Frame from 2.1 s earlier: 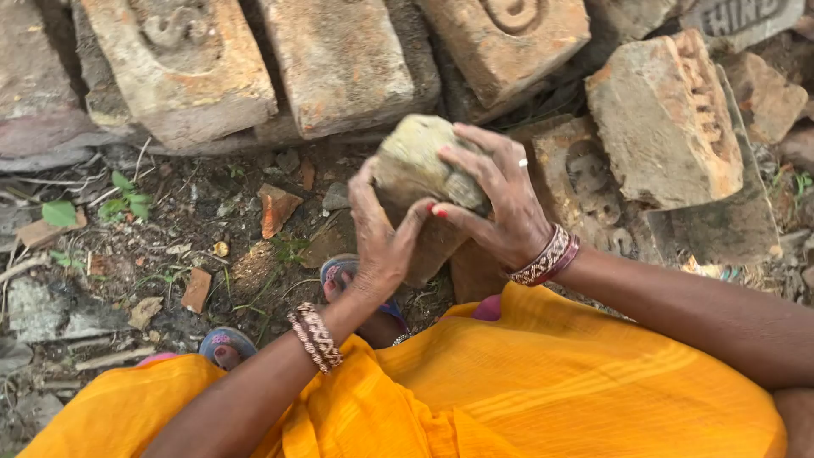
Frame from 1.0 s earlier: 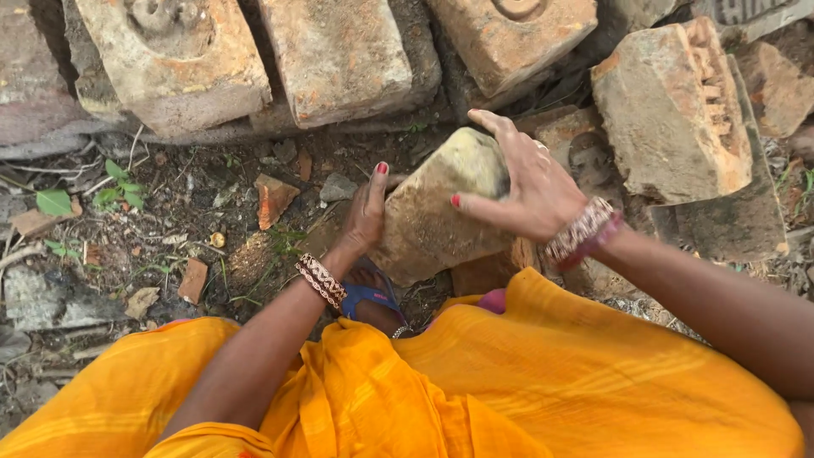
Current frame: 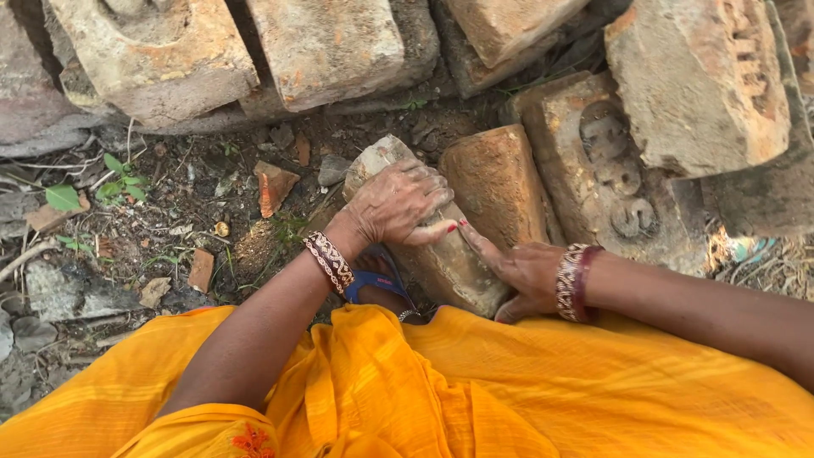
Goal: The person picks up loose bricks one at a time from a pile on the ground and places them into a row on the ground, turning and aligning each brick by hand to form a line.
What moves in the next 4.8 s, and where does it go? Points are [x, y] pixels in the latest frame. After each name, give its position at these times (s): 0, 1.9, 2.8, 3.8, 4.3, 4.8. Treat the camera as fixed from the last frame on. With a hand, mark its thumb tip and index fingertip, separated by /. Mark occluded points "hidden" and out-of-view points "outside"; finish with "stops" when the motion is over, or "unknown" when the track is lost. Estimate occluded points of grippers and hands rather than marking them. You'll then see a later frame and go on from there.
plain tan brick with a whitish end: [429, 235] [374, 203] stops
plain grey-brown brick with orange flecks: [328, 45] [328, 45] [356, 52] [429, 146] stops
pale yellowish brick stamped RPS: [155, 48] [155, 48] [155, 48] [155, 48] [155, 48] outside
left hand: [451, 228]/[446, 194] [356, 130]/[369, 132] [347, 130]/[345, 129] [461, 231]/[459, 233] outside outside
right hand: [496, 324]/[465, 224] outside unknown

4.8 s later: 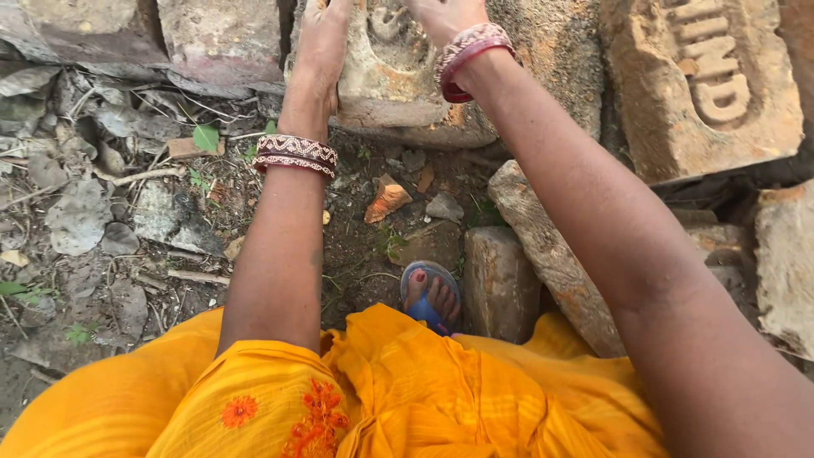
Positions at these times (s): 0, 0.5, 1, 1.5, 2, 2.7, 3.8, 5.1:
plain grey-brown brick with orange flecks: [560, 254] [560, 254] [560, 254] [560, 254] [560, 254] [560, 254] [560, 254] [473, 205]
pale yellowish brick stamped RPS: [394, 48] [415, 75] [458, 91] [449, 79] [306, 132] [180, 255] [227, 230] [227, 230]
left hand: outside [382, 46]/[347, 34] [450, 95]/[391, 86] [474, 96]/[386, 89] [340, 131]/[295, 114] [173, 283]/[132, 242] [530, 183]/[480, 180] [509, 141]/[400, 79]
right hand: outside [451, 32]/[461, 57] [511, 78]/[518, 87] [506, 57]/[528, 88] [389, 111]/[411, 146] [232, 272]/[249, 267] [567, 170]/[587, 162] [525, 103]/[529, 134]

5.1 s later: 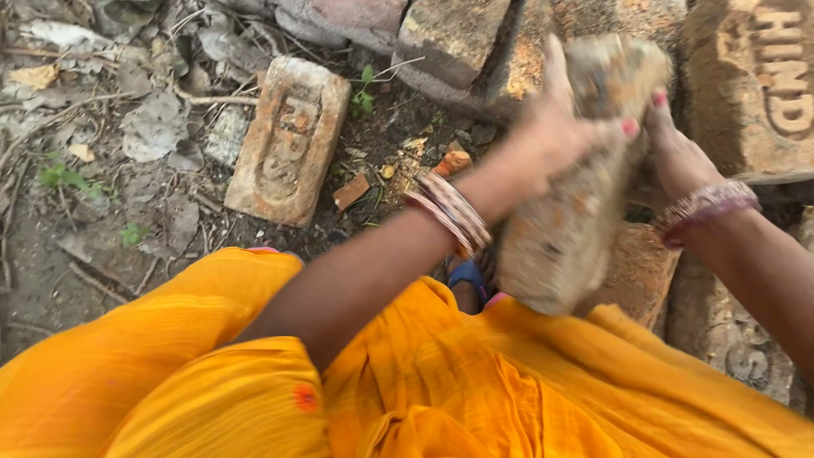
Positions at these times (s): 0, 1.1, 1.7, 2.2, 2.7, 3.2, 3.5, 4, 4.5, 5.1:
plain tan brick with a whitish end: hidden [530, 259] [553, 257] [590, 246] [507, 225] [419, 229] stops
plain grey-brown brick with orange flecks: [582, 176] [394, 200] stops
plain orange brick: [632, 274] [632, 274] [632, 274] [632, 274] [632, 274] [632, 274] [632, 274] [654, 303] [635, 305] [660, 325]
left hand: [630, 125]/[535, 35] [520, 230]/[507, 207] [521, 250]/[516, 240] [566, 213]/[555, 211] [551, 153]/[523, 173] [553, 184]/[533, 164] [616, 249]/[587, 234] [599, 301]/[573, 289] [604, 291]/[571, 268] [610, 347]/[597, 267]
right hand: [661, 91]/[633, 132] [550, 191]/[577, 185] [541, 251]/[602, 204] [598, 267]/[650, 203] [579, 212]/[605, 151] [602, 189]/[596, 164] [668, 213]/[670, 205] [597, 248]/[624, 240] [581, 285]/[610, 255] [642, 376]/[711, 315]

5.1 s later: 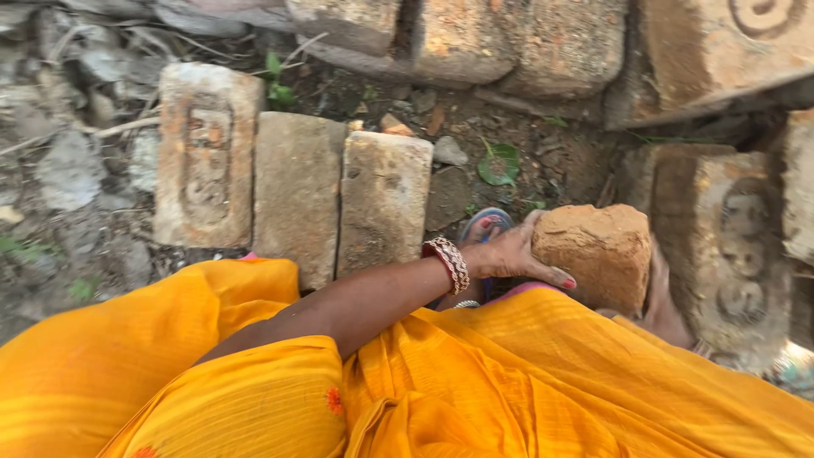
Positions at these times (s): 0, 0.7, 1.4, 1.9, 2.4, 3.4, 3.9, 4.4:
plain orange brick: [591, 254] [455, 100] [141, 198] stops
whole tan brick stamped HIND: [731, 36] [731, 36] [731, 36] [731, 36] [731, 36] [617, 41] [549, 61] [553, 83]
left hand: [561, 286]/[542, 209] [439, 102]/[432, 9] [135, 3]/outside [356, 39]/[344, 52] [554, 136]/[548, 135] [593, 99]/[526, 102] [507, 119]/[479, 135] [521, 130]/[474, 133]
right hand: [591, 308]/[646, 232] [493, 164]/[510, 102] outside outside unknown

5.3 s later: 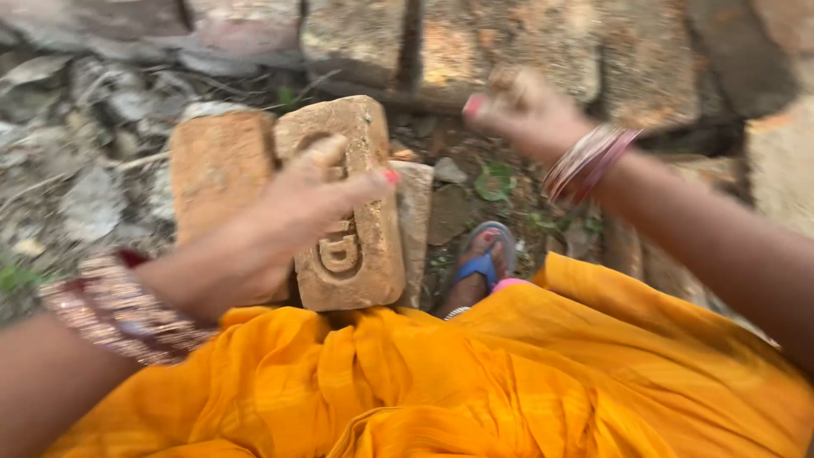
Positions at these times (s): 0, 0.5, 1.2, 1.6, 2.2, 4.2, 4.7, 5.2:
broken brick stamped HIN: [782, 172] [782, 172] outside outside [775, 205] outside stops
rounded orange brick chunk: outside outside outside outside outside [806, 64] [636, 11] [449, 10]
left hand: [393, 181]/[340, 143] [683, 199]/[625, 167] [809, 298]/[737, 220] outside/[735, 222] [765, 257]/[712, 219] outside outside [479, 10]/outside

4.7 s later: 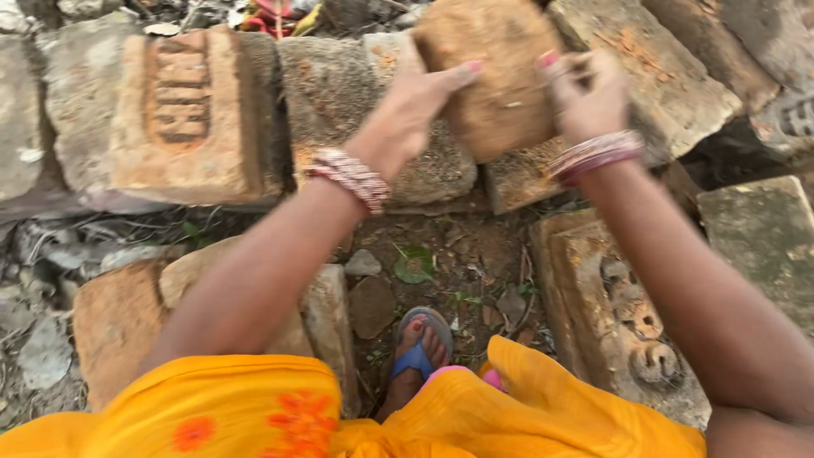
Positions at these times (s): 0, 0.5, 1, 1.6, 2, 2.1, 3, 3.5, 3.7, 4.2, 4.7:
rounded orange brick chunk: [493, 74] [321, 109] [328, 105] stops
grey-tan brick with dark RPS stamp: [626, 318] [626, 318] [626, 318] [647, 324] [614, 332] [600, 321] [405, 99] [409, 87] [417, 92] [426, 122] [426, 122]
mossy green-grey brick: [763, 242] [763, 242] [763, 242] [763, 242] [763, 242] [763, 242] [763, 242] [763, 242] [763, 242] [721, 283] [723, 308]
left hand: [484, 69]/[431, 31] [341, 108]/[294, 41] [524, 241]/[495, 178] [625, 320]/[565, 297] [582, 321]/[555, 316] [570, 313]/[555, 300] [447, 199]/[414, 135] [434, 159]/[431, 109] [449, 175]/[431, 110] [503, 243]/[513, 193] [510, 276]/[521, 232]
right hand: [541, 60]/[560, 71] [348, 124]/[364, 73] [618, 152]/[628, 137] [621, 231]/[631, 232] [578, 267]/[625, 232] [568, 258]/[620, 226] [456, 144]/[496, 126] [446, 114]/[446, 95] [464, 117]/[472, 95] [723, 228]/[740, 253] [676, 292]/[763, 272]

